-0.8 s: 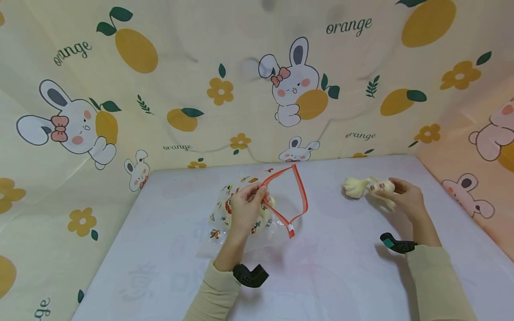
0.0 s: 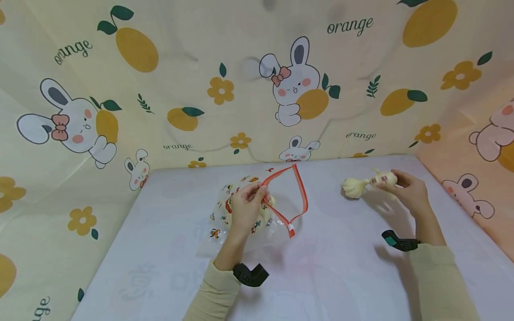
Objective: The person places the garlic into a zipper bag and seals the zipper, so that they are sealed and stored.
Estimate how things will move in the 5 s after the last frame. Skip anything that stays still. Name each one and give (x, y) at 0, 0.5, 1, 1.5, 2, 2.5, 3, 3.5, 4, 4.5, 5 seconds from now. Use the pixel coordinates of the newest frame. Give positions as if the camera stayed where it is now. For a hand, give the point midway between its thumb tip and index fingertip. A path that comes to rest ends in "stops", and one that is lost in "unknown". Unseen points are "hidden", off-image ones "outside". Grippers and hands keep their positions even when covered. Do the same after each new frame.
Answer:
garlic bulb with purple marks: (385, 181) (386, 176) (381, 172) (375, 170) (369, 170) (359, 173) (350, 176) (343, 180) (336, 184) (326, 189) (317, 195)
right hand: (390, 177) (391, 173) (385, 168) (380, 167) (373, 169) (362, 172) (354, 177) (348, 180) (340, 184) (330, 190) (322, 194)

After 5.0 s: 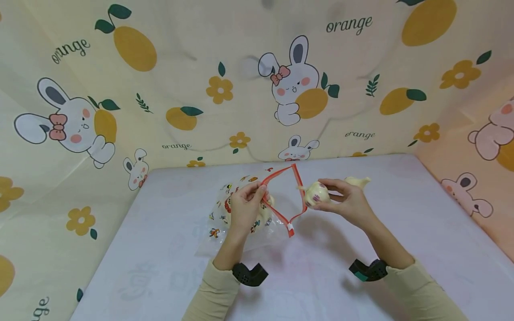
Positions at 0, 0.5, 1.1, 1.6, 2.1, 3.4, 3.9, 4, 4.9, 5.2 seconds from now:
garlic bulb with purple marks: (316, 194) (309, 198) (303, 199) (297, 201) (293, 205) (278, 206) stops
right hand: (321, 194) (314, 198) (308, 198) (303, 200) (298, 202) (310, 202) (317, 195) (318, 194) (331, 185) (336, 182)

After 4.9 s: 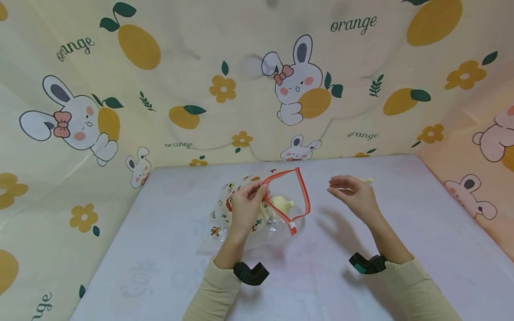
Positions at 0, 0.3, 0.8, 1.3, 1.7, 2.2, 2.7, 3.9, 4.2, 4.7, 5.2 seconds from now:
right hand: (334, 185) (338, 182) (346, 177) (353, 174) (361, 172) (373, 172) (378, 174) (366, 180) (364, 182) stops

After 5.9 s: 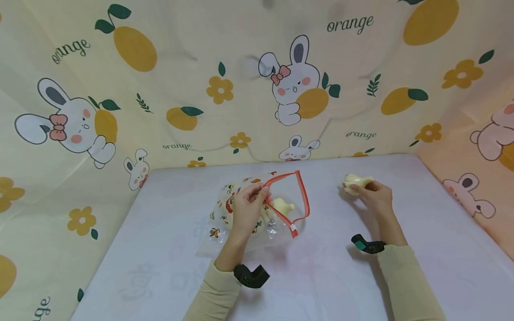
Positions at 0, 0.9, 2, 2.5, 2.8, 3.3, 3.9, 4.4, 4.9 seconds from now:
white garlic bulb: (353, 184) (351, 181) (343, 179) (339, 177) (337, 177) (328, 180) (323, 186) (318, 190) (312, 192)
right hand: (361, 182) (359, 180) (351, 178) (348, 176) (345, 175) (337, 179) (331, 184) (326, 188) (320, 190)

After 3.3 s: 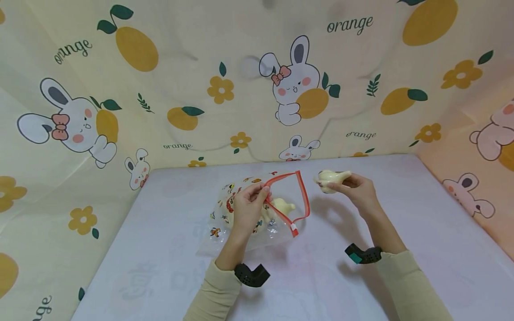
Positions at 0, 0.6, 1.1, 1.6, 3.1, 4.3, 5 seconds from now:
white garlic bulb: (328, 180) (323, 186) (318, 189) (312, 192) (295, 195) (282, 200) (277, 198)
right hand: (337, 179) (331, 184) (326, 188) (320, 190) (307, 194) (302, 196) (298, 207)

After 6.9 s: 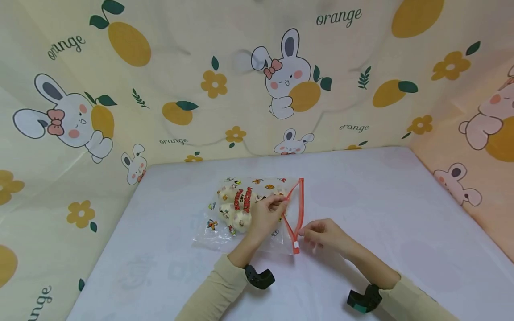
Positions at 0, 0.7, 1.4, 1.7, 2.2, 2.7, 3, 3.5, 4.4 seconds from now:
left hand: (293, 200) (290, 214) (294, 252) (299, 265) (300, 257) (302, 245) stops
right hand: (305, 235) (303, 251) (304, 255) (304, 253) (302, 243) stops

